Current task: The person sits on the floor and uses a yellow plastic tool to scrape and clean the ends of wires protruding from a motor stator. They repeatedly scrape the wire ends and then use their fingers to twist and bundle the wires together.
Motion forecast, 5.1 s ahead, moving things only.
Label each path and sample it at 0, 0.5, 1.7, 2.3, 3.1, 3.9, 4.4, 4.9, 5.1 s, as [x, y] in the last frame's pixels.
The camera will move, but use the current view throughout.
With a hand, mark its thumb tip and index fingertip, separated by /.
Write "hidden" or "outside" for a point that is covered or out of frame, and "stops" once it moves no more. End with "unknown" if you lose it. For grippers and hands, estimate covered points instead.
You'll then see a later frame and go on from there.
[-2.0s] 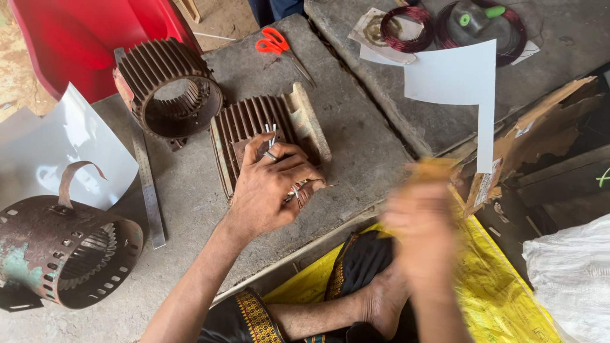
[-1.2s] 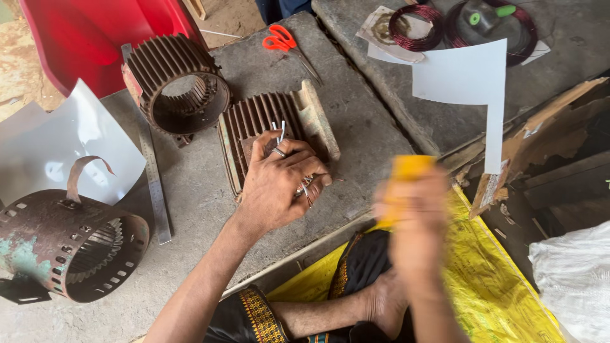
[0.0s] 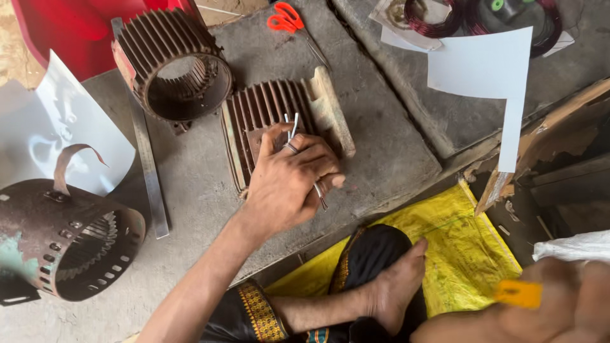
yellow flat scraper tool: [520, 293] [355, 191] [389, 201] [378, 212] [375, 207] [391, 198] [352, 185] [358, 203] [355, 192]
left hand: [334, 184]/[329, 179] [331, 186]/[329, 177] [336, 187]/[336, 177] [328, 193]/[336, 186] [338, 196]/[337, 183] [339, 198]/[336, 185] [339, 197]/[331, 186] [334, 190]/[331, 185] [330, 193]/[327, 184]
right hand: [483, 225]/[475, 235] [355, 187]/[352, 177] [361, 189]/[362, 185] [352, 194]/[357, 188] [358, 187]/[354, 197] [396, 199]/[386, 183] [356, 184]/[345, 180] [379, 187]/[365, 161] [358, 180]/[353, 157]

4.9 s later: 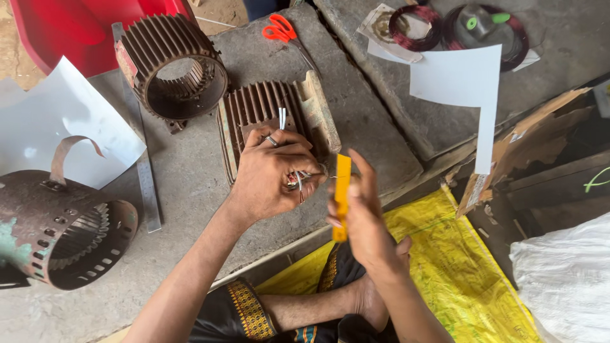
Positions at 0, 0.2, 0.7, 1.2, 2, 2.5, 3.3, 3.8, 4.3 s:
yellow flat scraper tool: [341, 195] [338, 184] [336, 182] [400, 168] [522, 236] [342, 170] [402, 210] [339, 194] [339, 169]
stator lead wires with white sleeves: [300, 178] [299, 181] [304, 179] [306, 173] [303, 171] [304, 177] [289, 177] [294, 164] [294, 165]
left hand: [319, 182]/[316, 177] [315, 186]/[313, 177] [321, 186]/[325, 170] [324, 177]/[320, 165] [320, 172]/[314, 167] [317, 177]/[315, 167] [330, 214]/[302, 173] [307, 176]/[318, 182] [320, 166]/[329, 190]
right hand: [362, 179]/[348, 156] [342, 173]/[337, 152] [336, 165]/[330, 162] [394, 172]/[371, 163] [540, 207]/[535, 195] [331, 169]/[330, 157] [388, 221]/[391, 199] [321, 196]/[332, 162] [336, 173]/[331, 174]

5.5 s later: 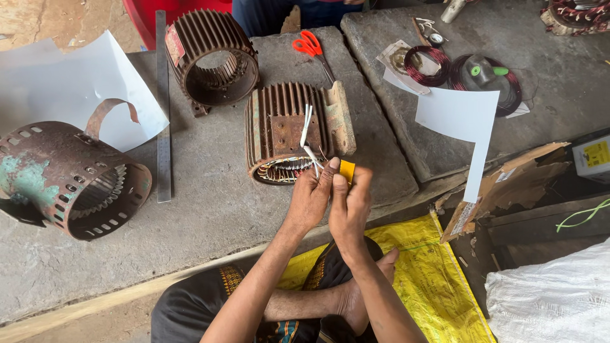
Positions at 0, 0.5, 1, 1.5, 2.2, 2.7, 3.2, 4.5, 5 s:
yellow flat scraper tool: [347, 173] [391, 208] [349, 173] [352, 180] [366, 179] hidden hidden [337, 186] [363, 202]
left hand: [333, 164]/[335, 192] [332, 158]/[331, 186] [330, 158]/[333, 187] [328, 153]/[329, 183] [329, 154]/[325, 185] stops
right hand: [342, 179]/[344, 173] [386, 214]/[394, 202] [350, 185]/[352, 181] [335, 187]/[353, 168] [339, 210]/[370, 172] [334, 211]/[344, 200] [327, 194]/[341, 166] [334, 192]/[342, 177] [340, 221]/[357, 197]

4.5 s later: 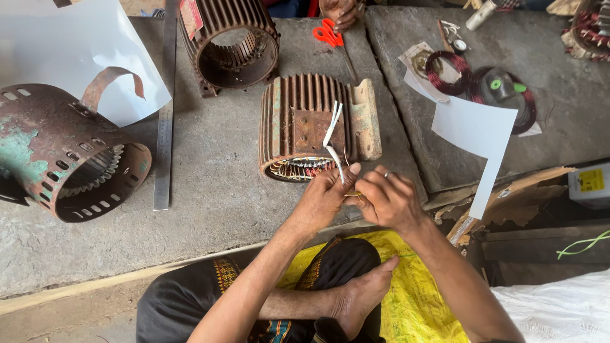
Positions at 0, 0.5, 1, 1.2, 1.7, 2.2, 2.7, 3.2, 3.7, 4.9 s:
yellow flat scraper tool: [355, 194] [388, 217] [362, 194] [369, 209] [391, 225] [372, 212] [364, 198] [350, 178] hidden [364, 287]
stator lead wires with white sleeves: [337, 161] [344, 164] [345, 165] [342, 160] [340, 161] [356, 171] [328, 170] [319, 159] [319, 156] [370, 174]
left hand: [356, 170]/[348, 200] [356, 166]/[345, 197] [360, 171]/[350, 200] [361, 172]/[347, 200] [354, 166]/[344, 194] [360, 174]/[351, 191] [345, 176]/[337, 175] [341, 160]/[333, 172] [340, 158]/[333, 167] outside/[425, 314]
right hand: [351, 199]/[362, 185] [362, 235]/[381, 211] [361, 197]/[368, 190] [365, 209]/[372, 202] [378, 231]/[389, 213] [368, 193]/[368, 197] [349, 195]/[351, 196] [344, 160]/[352, 164] [333, 158]/[342, 160] [332, 277]/[332, 271]

